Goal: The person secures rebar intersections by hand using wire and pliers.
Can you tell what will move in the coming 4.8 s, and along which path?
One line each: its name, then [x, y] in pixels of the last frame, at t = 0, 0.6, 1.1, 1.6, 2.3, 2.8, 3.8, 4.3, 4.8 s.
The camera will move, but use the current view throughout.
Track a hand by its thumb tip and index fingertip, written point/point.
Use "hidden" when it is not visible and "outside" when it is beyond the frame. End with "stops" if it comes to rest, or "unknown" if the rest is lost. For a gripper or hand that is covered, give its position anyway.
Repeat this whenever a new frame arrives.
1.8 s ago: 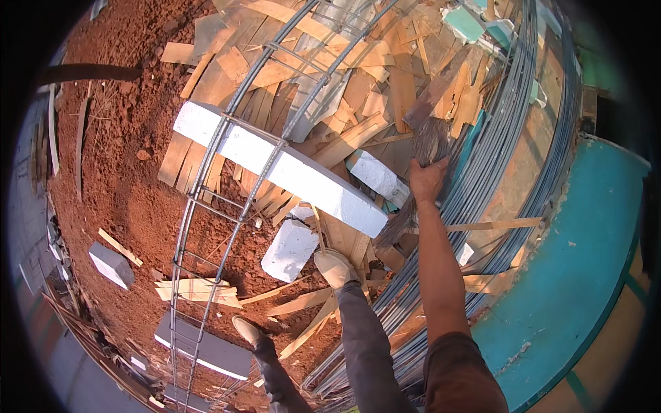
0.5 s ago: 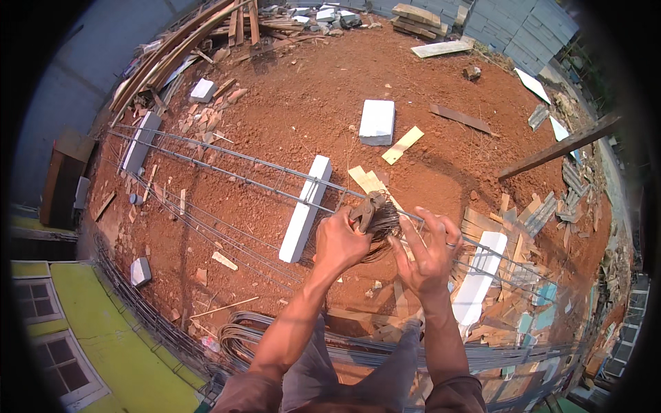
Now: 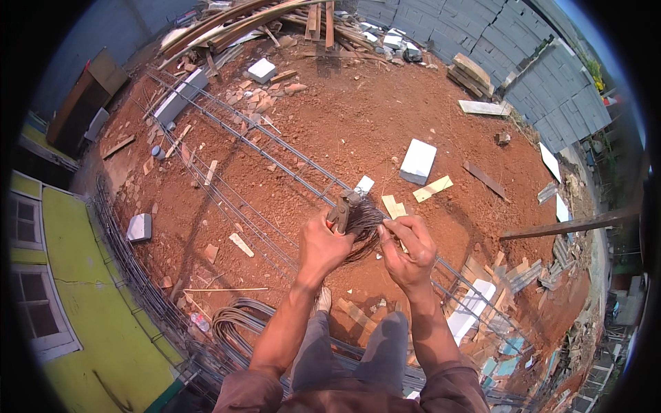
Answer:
bundle of dark tie wire: [362, 223] [299, 192] [326, 183] [214, 219] [103, 181] [103, 181] hidden hidden hidden
orange-handled pliers: [338, 218] [287, 193] [304, 214] [194, 244] [231, 178] [204, 144] [189, 121] [210, 142] [211, 148]
thin strand of tie wire: hidden [341, 193] [370, 189] [321, 182] [236, 175] [236, 182] [358, 225] [244, 165] [269, 178]
left hand: [352, 232]/[344, 224] [317, 199]/[307, 192] [332, 207]/[323, 204] [207, 227]/[204, 225] [232, 194]/[250, 172] [213, 161]/[216, 156] [212, 114]/[205, 114] [228, 169]/[234, 165] [234, 170]/[234, 167]
right hand: [383, 230]/[388, 221] [342, 198]/[342, 196] [373, 189]/[376, 191] [510, 114]/[507, 113] [217, 173]/[225, 163] [242, 195]/[250, 198] [349, 249]/[354, 242] [234, 196]/[244, 189] [309, 248]/[303, 207]

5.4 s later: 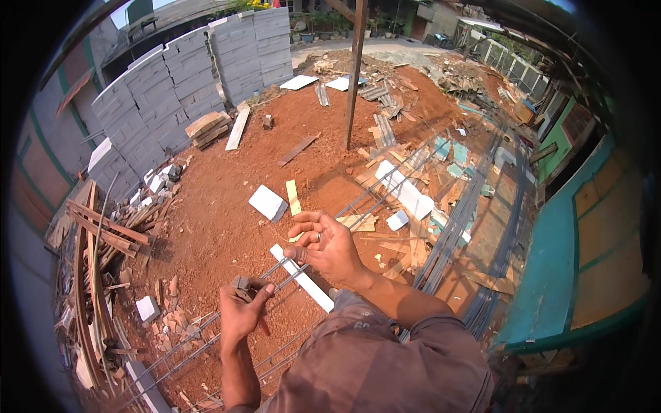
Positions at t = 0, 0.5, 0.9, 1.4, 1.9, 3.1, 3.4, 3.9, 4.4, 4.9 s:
orange-handled pliers: [251, 300] [257, 296] [260, 294] [269, 295] [273, 290] [288, 272] [287, 245] [316, 232] [351, 226] [339, 174]
thin strand of tie wire: [279, 269] [285, 268] [281, 270] [290, 261] [293, 262] [312, 251] [295, 222] [308, 202] [277, 216] [312, 210]
left hand: [273, 288]/[271, 290] [282, 279]/[280, 284] [278, 270]/[279, 276] [290, 276]/[288, 280] [292, 273]/[292, 278] [303, 246]/[305, 253] [293, 217]/[295, 221] [305, 202]/[304, 205] [268, 218]/[267, 214] [312, 216]/[308, 218]
right hand: [287, 251]/[289, 227] [290, 253]/[283, 248] [287, 264]/[281, 262] [295, 251]/[287, 237] [297, 254]/[288, 240] [320, 257]/[329, 241] [309, 275]/[316, 262] [328, 248]/[326, 227] [362, 231]/[355, 225] [356, 162]/[337, 149]

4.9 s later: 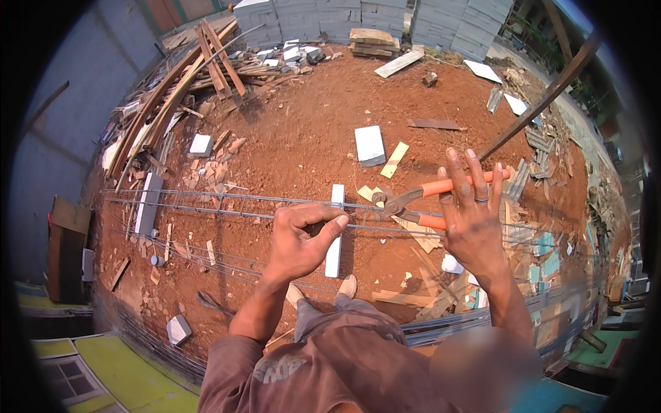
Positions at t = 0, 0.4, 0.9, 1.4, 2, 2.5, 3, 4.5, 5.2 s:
orange-handled pliers: [421, 203] [412, 211] [415, 219] [425, 244] [426, 241] [412, 217] [407, 234] [312, 240] [361, 262]
thin strand of tie wire: [351, 216] [352, 221] [353, 225] [372, 222] [371, 216] [351, 213] [345, 214] [280, 206] [222, 240]
left hand: [343, 223]/[341, 218] [342, 227]/[342, 224] [344, 229]/[348, 230] [350, 231]/[362, 221] [344, 226]/[360, 217] [333, 218]/[345, 212] [317, 229]/[339, 214] [274, 204]/[289, 205] [215, 237]/[223, 235]
right hand: [452, 208]/[444, 176] [447, 214]/[439, 190] [448, 219]/[450, 209] [448, 284]/[438, 254] [454, 270]/[442, 259] [451, 236]/[438, 198] [437, 274]/[420, 229] [312, 257]/[316, 244] [364, 275]/[369, 273]

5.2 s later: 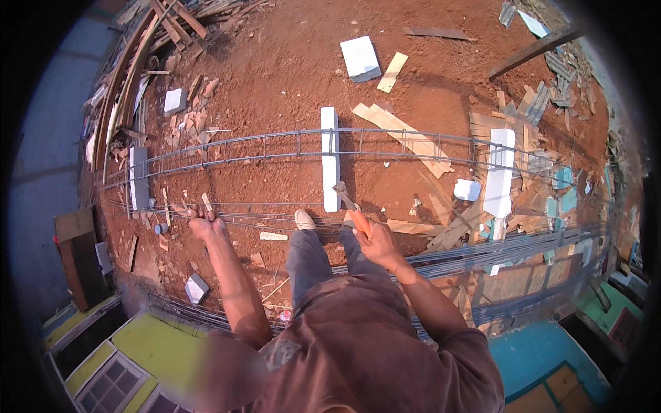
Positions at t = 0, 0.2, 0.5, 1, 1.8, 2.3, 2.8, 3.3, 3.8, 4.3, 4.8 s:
orange-handled pliers: [353, 210] [343, 212] [323, 204] [398, 189] [386, 175] stops
thin strand of tie wire: [199, 211] [235, 210] [325, 227] [330, 194] [350, 155] [358, 168] [359, 161] stops
left hand: [191, 209]/[199, 204] [225, 206]/[219, 215] [328, 230]/[331, 235] [330, 195]/[333, 201] [354, 160]/[351, 149] [359, 159]/[356, 158] [358, 157]/[357, 159] [358, 153]/[356, 155] [361, 157]/[360, 157] stops
right hand: [356, 230]/[363, 225] [343, 225]/[348, 221] [341, 213]/[343, 206] [390, 195]/[402, 192] [463, 187]/[465, 187] [358, 179]/[355, 179] [359, 162]/[355, 162] [358, 164]/[354, 168] [360, 162]/[356, 164] [369, 150]/[370, 149] [365, 151]/[365, 150]

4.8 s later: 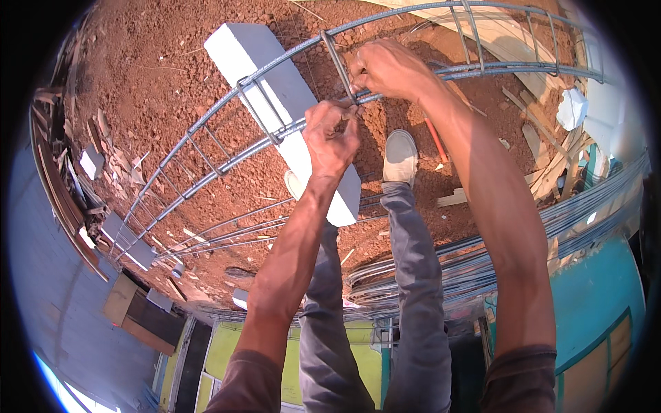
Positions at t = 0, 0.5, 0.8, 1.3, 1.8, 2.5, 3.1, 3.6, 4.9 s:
orange-handled pliers: [432, 130] [432, 130] [432, 130] [432, 130] [432, 130] [431, 127] [393, 145] [386, 149] [379, 158]
thin strand of tie wire: [353, 101] [361, 110] [360, 110] [364, 130] [358, 135] [353, 112] [357, 119] [359, 120] [349, 111]
left hand: [354, 115]/[353, 114] [356, 113]/[351, 114] [351, 115]/[353, 113] [351, 119]/[358, 122] [355, 112]/[359, 119] [362, 118]/[357, 127] [360, 139]/[357, 132] [366, 141]/[363, 134] [348, 91]/[343, 102]
right hand: [361, 80]/[361, 76] [393, 129]/[382, 108] [380, 121]/[366, 104] [386, 160]/[388, 154] [429, 222]/[426, 223] [436, 144]/[443, 138] [404, 183]/[393, 151] [402, 179]/[396, 152] [361, 180]/[370, 191]

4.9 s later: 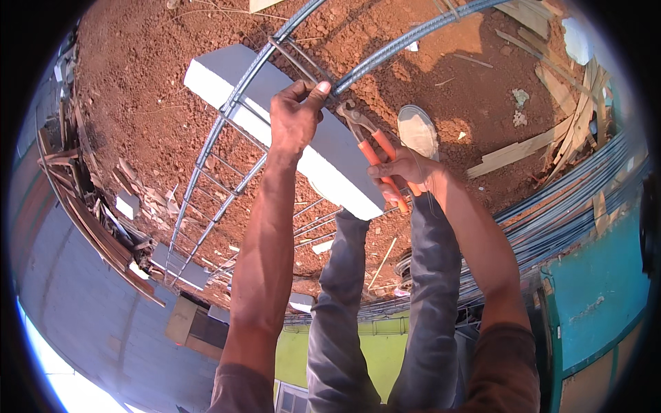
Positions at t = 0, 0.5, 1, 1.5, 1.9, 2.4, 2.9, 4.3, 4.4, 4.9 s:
orange-handled pliers: [373, 144] [376, 138] [369, 151] [372, 136] [370, 112] [365, 125] [372, 155] [419, 175] [427, 171] [540, 152]
thin strand of tie wire: [336, 102] [334, 102] [335, 102] [332, 106] [327, 103] [328, 106] [334, 112] [410, 183] [405, 174] [382, 103]
left hand: [328, 83]/[329, 95] [325, 85]/[325, 95] [327, 83]/[324, 94] [320, 85]/[321, 108] [307, 71]/[322, 114] [304, 69]/[322, 112] [329, 106]/[322, 115] [420, 182]/[413, 181] [418, 175]/[408, 176] [391, 98]/[383, 114]
right hand: [369, 170]/[383, 179] [391, 164]/[394, 143] [367, 194]/[368, 192] [384, 162]/[395, 142] [379, 117]/[386, 112] [359, 140]/[366, 132] [363, 194]/[374, 194] [436, 193]/[448, 168] [433, 197]/[443, 168] [505, 177]/[515, 161]

